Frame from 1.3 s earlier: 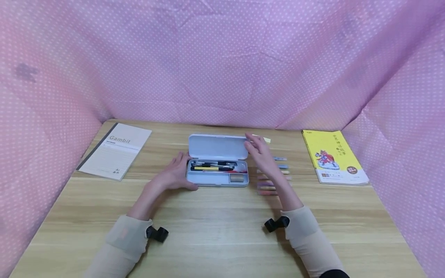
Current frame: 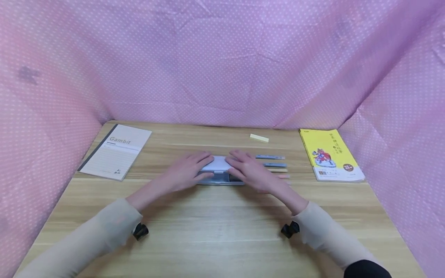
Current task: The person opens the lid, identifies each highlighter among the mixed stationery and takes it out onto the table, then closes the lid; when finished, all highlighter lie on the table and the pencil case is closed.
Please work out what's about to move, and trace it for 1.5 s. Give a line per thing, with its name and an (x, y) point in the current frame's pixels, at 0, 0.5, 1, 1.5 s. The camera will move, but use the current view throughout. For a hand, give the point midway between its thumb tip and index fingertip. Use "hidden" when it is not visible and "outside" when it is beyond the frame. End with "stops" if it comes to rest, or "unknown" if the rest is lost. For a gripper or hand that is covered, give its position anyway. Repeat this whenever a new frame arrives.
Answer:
right hand: (225, 165) (220, 173) unknown

